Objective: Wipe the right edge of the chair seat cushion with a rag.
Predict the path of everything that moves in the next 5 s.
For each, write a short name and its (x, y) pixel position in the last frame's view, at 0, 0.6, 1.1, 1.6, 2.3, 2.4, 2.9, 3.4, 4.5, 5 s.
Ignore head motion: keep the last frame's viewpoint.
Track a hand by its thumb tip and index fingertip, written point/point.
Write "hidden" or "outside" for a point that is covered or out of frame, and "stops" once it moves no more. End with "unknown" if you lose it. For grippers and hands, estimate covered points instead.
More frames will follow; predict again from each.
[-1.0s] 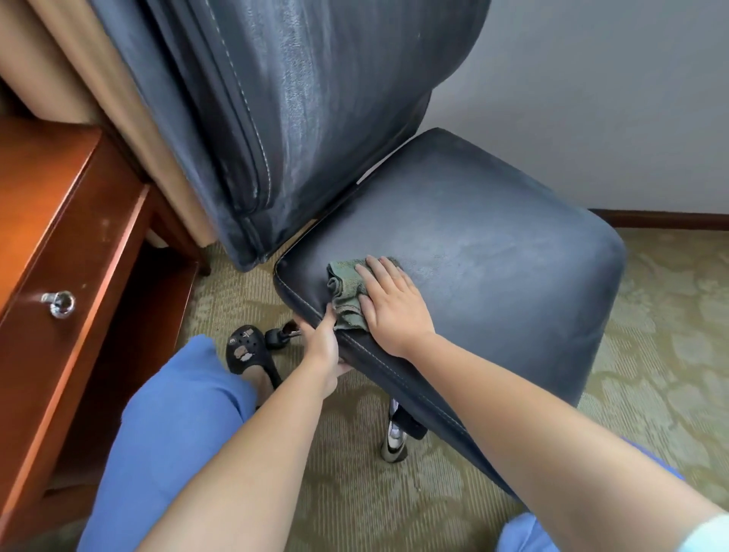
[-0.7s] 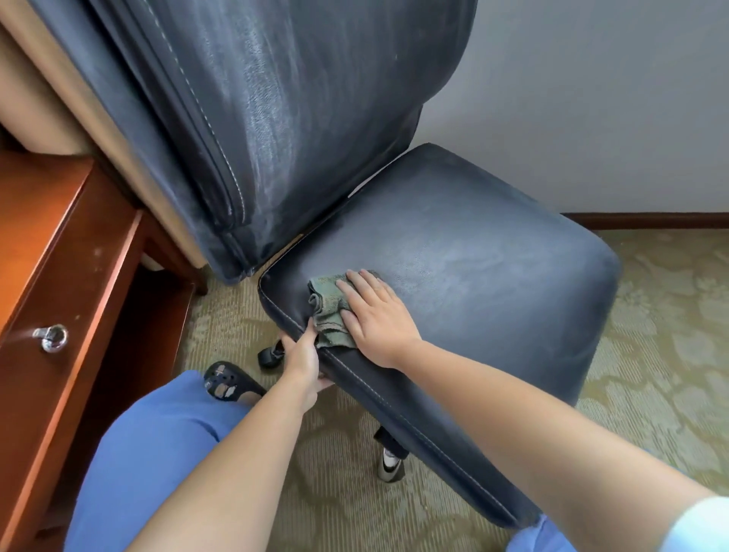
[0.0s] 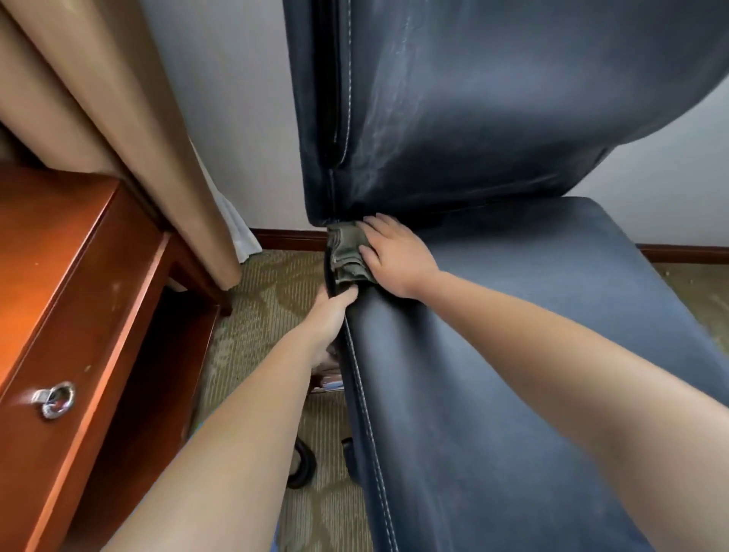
green rag: (351, 253) (397, 224) (546, 217) (606, 244) (712, 331) (705, 329) (686, 371) (681, 405) (687, 404) (667, 312)
black leather swivel chair: (478, 250) (504, 232) (517, 228) (542, 233) (576, 257) (573, 254) (578, 259) (575, 265) (588, 262) (563, 246)
left hand: (355, 286)/(341, 283) (387, 245)/(367, 218) (446, 239)/(441, 211) (513, 251)/(500, 222) (627, 347)/(626, 313) (628, 347)/(630, 312) (652, 359)/(648, 328) (640, 358)/(650, 331) (667, 378)/(669, 342) (656, 331)/(650, 294)
right hand: (360, 244)/(360, 218) (412, 219)/(415, 195) (563, 215)/(566, 219) (627, 241)/(623, 249) (724, 336)/(707, 330) (713, 337)/(717, 327) (703, 378)/(716, 350) (695, 415)/(716, 385) (704, 412)/(720, 382) (686, 322)/(688, 296)

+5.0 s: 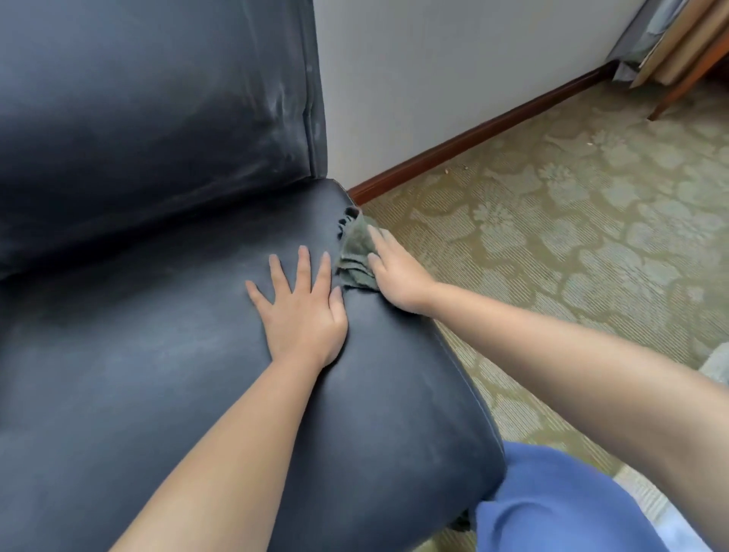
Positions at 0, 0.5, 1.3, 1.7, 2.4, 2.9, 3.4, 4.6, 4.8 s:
green rag: (358, 249) (317, 215) (401, 300) (381, 273) (419, 324) (429, 301) (456, 319) (402, 290) (358, 255)
black leather swivel chair: (188, 256) (164, 260) (181, 270) (175, 268) (187, 272) (187, 274) (187, 272) (135, 277) (125, 281)
left hand: (334, 283)/(323, 247) (317, 262)/(298, 232) (374, 289)/(363, 251) (365, 285)/(354, 244) (387, 302)/(378, 263) (406, 315)/(400, 278) (407, 319)/(410, 283) (336, 308)/(348, 292) (262, 302)/(265, 290)
right hand: (370, 252)/(371, 224) (331, 212)/(324, 189) (414, 299)/(398, 270) (390, 271)/(374, 253) (433, 322)/(425, 286) (448, 305)/(444, 291) (473, 332)/(459, 329) (399, 301)/(416, 267) (352, 264)/(369, 232)

